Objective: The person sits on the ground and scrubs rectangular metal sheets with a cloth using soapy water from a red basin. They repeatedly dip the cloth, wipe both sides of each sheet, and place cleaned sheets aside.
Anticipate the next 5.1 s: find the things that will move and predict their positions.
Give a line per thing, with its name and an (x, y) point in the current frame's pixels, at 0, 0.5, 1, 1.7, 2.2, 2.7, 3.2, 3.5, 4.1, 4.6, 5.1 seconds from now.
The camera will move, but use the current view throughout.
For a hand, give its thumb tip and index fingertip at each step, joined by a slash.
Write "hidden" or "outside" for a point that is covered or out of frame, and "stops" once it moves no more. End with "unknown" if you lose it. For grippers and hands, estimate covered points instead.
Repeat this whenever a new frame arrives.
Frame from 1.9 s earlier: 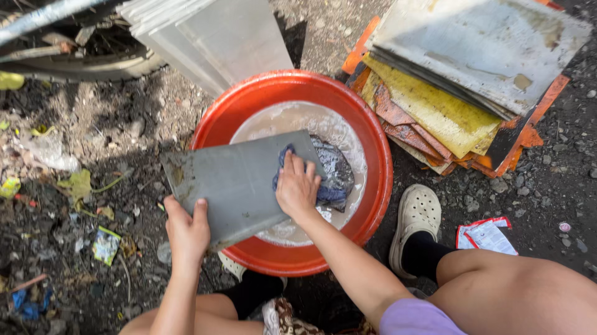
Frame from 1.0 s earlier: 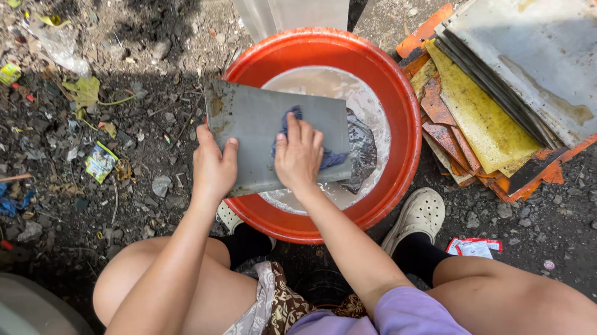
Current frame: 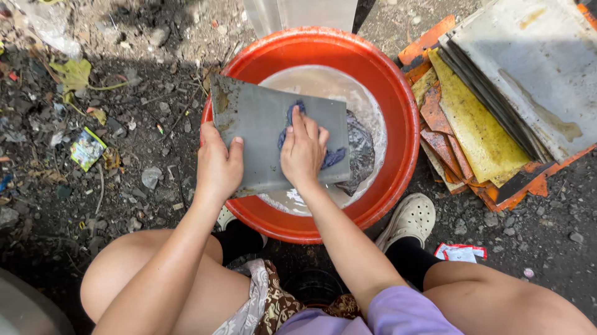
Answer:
gray rectangular metal sheet: (280, 136) (283, 128) (277, 134) (279, 138) (278, 139) (283, 129) (281, 133) (284, 135) (286, 131) (290, 127) (291, 134)
blue cloth: (302, 136) (298, 129) (287, 128) (285, 151) (318, 164) (352, 146) (293, 103) (323, 111) (289, 140) (299, 158) (316, 149)
left hand: (238, 139)/(219, 123) (239, 136)/(220, 123) (235, 141)/(215, 126) (238, 142)/(223, 129) (236, 141)/(222, 133) (252, 141)/(228, 130) (254, 145)/(229, 132) (256, 144)/(233, 131) (255, 143)/(229, 124) (252, 140)/(224, 119) (258, 144)/(235, 123)
right hand: (296, 129)/(300, 111) (292, 127)/(294, 109) (281, 124)/(286, 104) (288, 159)/(292, 140) (318, 156)/(321, 138) (353, 137)/(356, 124) (296, 113)/(299, 91) (312, 108)/(320, 90) (288, 146)/(293, 126) (297, 163)/(297, 140) (317, 140)/(318, 122)

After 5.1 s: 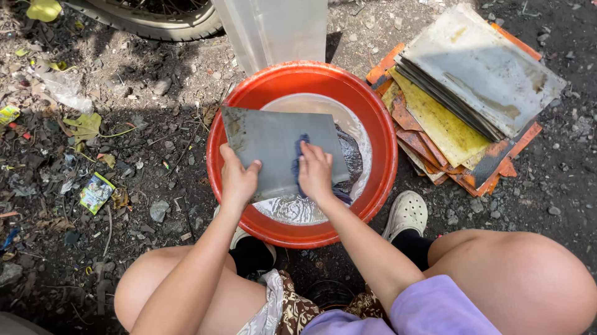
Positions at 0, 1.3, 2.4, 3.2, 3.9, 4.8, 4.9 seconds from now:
gray rectangular metal sheet: (284, 152) (283, 140) (330, 124) (309, 103) (298, 172) (288, 160) (286, 162)
blue cloth: (305, 166) (355, 166) (362, 181) (343, 174) (358, 134) (278, 144) (290, 139)
left hand: (256, 163)/(235, 147) (226, 136)/(215, 120) (284, 207)/(284, 206) (286, 171)/(288, 164) (264, 172)/(261, 155) (260, 151)/(238, 128) (259, 152)/(239, 133)
right hand: (305, 158)/(304, 142) (361, 152)/(366, 140) (372, 167)/(371, 162) (353, 156)/(347, 154) (372, 116)/(392, 110) (279, 148)/(294, 123) (292, 140)/(298, 120)

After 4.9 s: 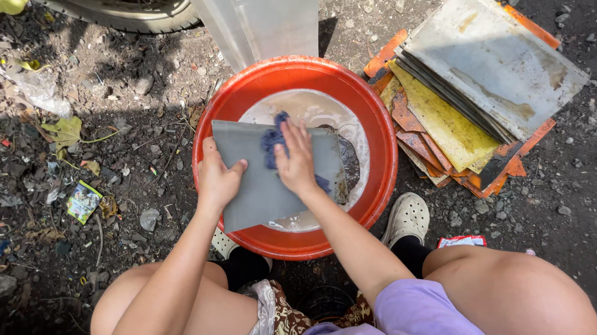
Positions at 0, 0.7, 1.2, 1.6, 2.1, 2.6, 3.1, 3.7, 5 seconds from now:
gray rectangular metal sheet: (275, 172) (279, 176) (254, 170) (262, 167) (265, 168) (265, 170) (264, 161) (262, 169) (301, 167)
blue cloth: (280, 145) (329, 135) (304, 146) (336, 164) (284, 143) (342, 129) (319, 135) (275, 146) (370, 185)
left hand: (245, 162)/(223, 143) (252, 165)/(229, 148) (229, 162)/(203, 145) (229, 163)/(204, 147) (231, 164)/(206, 153) (230, 162)/(207, 146) (224, 153)/(207, 139) (227, 155)/(205, 135) (273, 171)/(271, 155)
right hand: (282, 146)/(288, 125) (326, 137)/(333, 122) (315, 142)/(314, 127) (332, 176)/(330, 159) (285, 148)/(282, 134) (350, 138)/(342, 125) (347, 147)/(336, 138) (288, 159)/(274, 131) (393, 167)/(374, 163)

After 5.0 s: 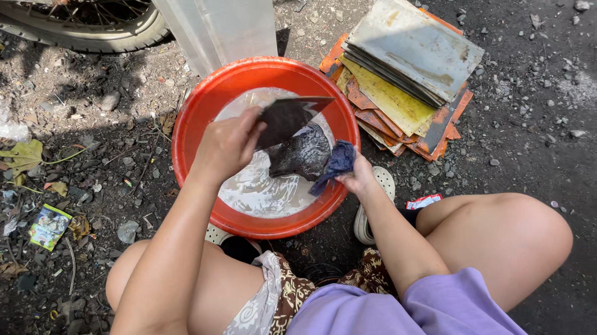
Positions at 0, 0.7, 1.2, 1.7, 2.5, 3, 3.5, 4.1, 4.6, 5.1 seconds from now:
gray rectangular metal sheet: (285, 119) (270, 174) (253, 153) (256, 162) (259, 165) (251, 166) (248, 164) (253, 167) (245, 167) (246, 161)
blue cloth: (338, 163) (314, 187) (325, 190) (283, 149) (320, 134) (325, 132) (307, 130) (270, 124) (275, 123) (258, 148)
left hand: (262, 126)/(260, 111) (227, 145)/(178, 141) (204, 131)/(206, 138) (215, 133)/(220, 131) (220, 142)/(212, 131) (202, 145)/(202, 142) (199, 141)/(201, 141) (200, 131)/(209, 128) (198, 132)/(200, 127) (199, 136)/(199, 135)
right hand: (354, 144)/(338, 145) (312, 165)/(301, 166) (337, 160)/(327, 168) (297, 136)/(282, 132) (302, 156)/(300, 150) (320, 121)/(317, 117) (323, 139)/(319, 138) (286, 125)/(277, 104) (274, 129)/(285, 111) (260, 158)/(264, 150)

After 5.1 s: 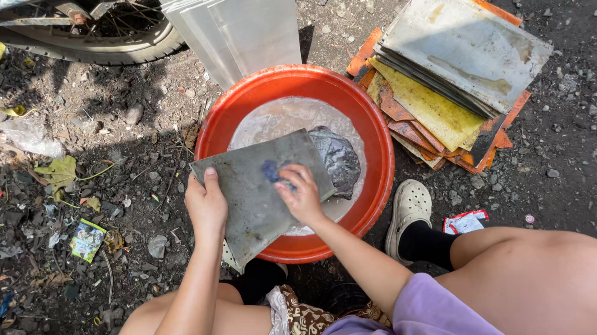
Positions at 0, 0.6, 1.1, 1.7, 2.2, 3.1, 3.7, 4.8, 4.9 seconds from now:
gray rectangular metal sheet: (261, 194) (257, 195) (262, 197) (257, 202) (263, 191) (293, 196) (301, 178) (251, 178) (244, 187)
blue cloth: (275, 174) (291, 171) (309, 160) (301, 191) (266, 175) (324, 147) (351, 201) (317, 215) (345, 216)
left hand: (210, 171)/(211, 167) (213, 171)/(211, 164) (210, 170)/(211, 162) (200, 178)/(202, 170) (214, 168)/(209, 158) (280, 170)/(273, 163) (223, 173)/(217, 166) (214, 195)/(207, 185) (210, 196)/(205, 187)
right hand: (277, 186)/(281, 175) (294, 181)/(295, 170) (309, 167)/(311, 158) (299, 207)/(298, 199) (263, 194)/(258, 181) (323, 171)/(323, 137) (331, 180)/(334, 169) (316, 189)/(314, 192) (326, 196)/(327, 198)

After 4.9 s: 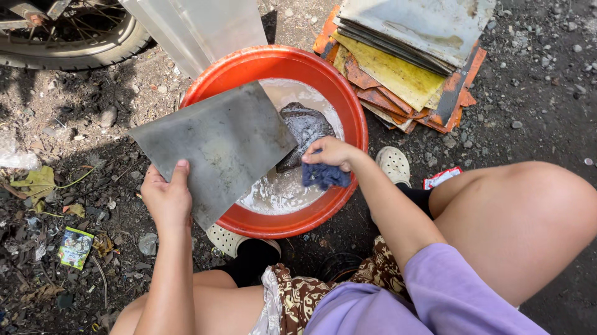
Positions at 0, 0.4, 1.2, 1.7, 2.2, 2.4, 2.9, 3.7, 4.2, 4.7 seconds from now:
gray rectangular metal sheet: (216, 151) (235, 155) (236, 147) (236, 148) (235, 156) (236, 159) (236, 151) (229, 152) (239, 143) (233, 146)
blue cloth: (324, 173) (294, 77) (308, 99) (204, 120) (292, 147) (284, 145) (279, 107) (294, 154) (226, 124) (257, 125)
left hand: (184, 162)/(177, 155) (197, 157)/(194, 152) (199, 143)/(193, 137) (201, 139)/(174, 120) (203, 153)/(176, 134) (205, 157)/(176, 139) (202, 147)/(172, 130) (193, 144)/(163, 125) (202, 138)/(178, 119) (189, 134)/(170, 118)
right hand: (302, 156)/(305, 158) (295, 89)/(291, 82) (314, 100)/(305, 93) (207, 128)/(203, 90) (292, 153)/(290, 134) (284, 154)/(279, 131) (285, 123)/(281, 102) (291, 165)/(291, 146) (235, 128)/(233, 109) (256, 132)/(260, 119)

